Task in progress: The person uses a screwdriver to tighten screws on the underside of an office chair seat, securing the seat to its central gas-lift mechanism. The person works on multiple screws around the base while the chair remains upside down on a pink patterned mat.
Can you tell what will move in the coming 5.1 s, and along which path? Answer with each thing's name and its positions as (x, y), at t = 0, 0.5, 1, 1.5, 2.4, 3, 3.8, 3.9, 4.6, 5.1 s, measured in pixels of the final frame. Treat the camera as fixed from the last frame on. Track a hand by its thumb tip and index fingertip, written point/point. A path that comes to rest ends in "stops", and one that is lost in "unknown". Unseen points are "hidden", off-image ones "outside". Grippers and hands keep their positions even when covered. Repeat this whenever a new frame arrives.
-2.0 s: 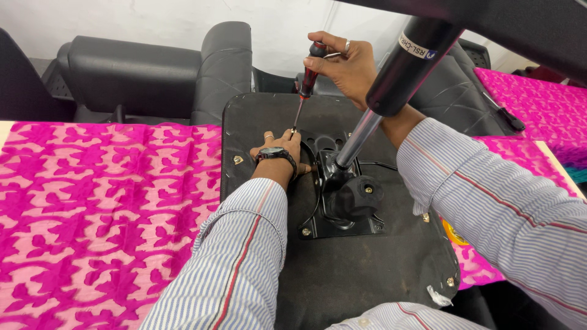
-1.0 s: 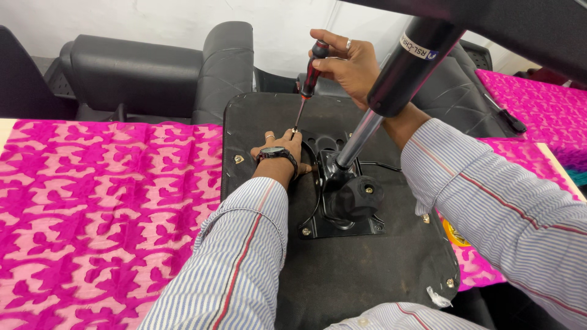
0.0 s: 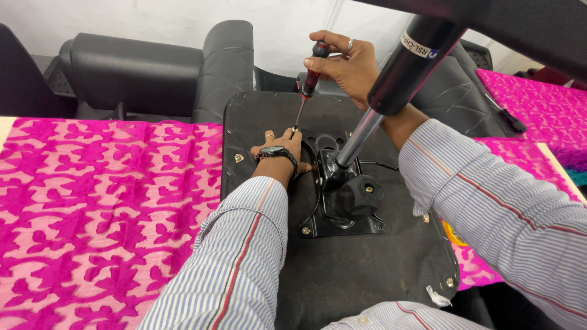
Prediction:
red and black screwdriver: (309, 84) (311, 86) (310, 85) (310, 84) (312, 85) (314, 84) (321, 85) (333, 81) (343, 109) (350, 125)
right hand: (312, 64)/(312, 40) (313, 64)/(313, 39) (313, 65)/(315, 39) (312, 66)/(315, 38) (314, 63)/(316, 38) (321, 60)/(323, 31) (335, 62)/(345, 37) (352, 59)/(364, 41) (393, 80)/(393, 80) (342, 143)/(351, 122)

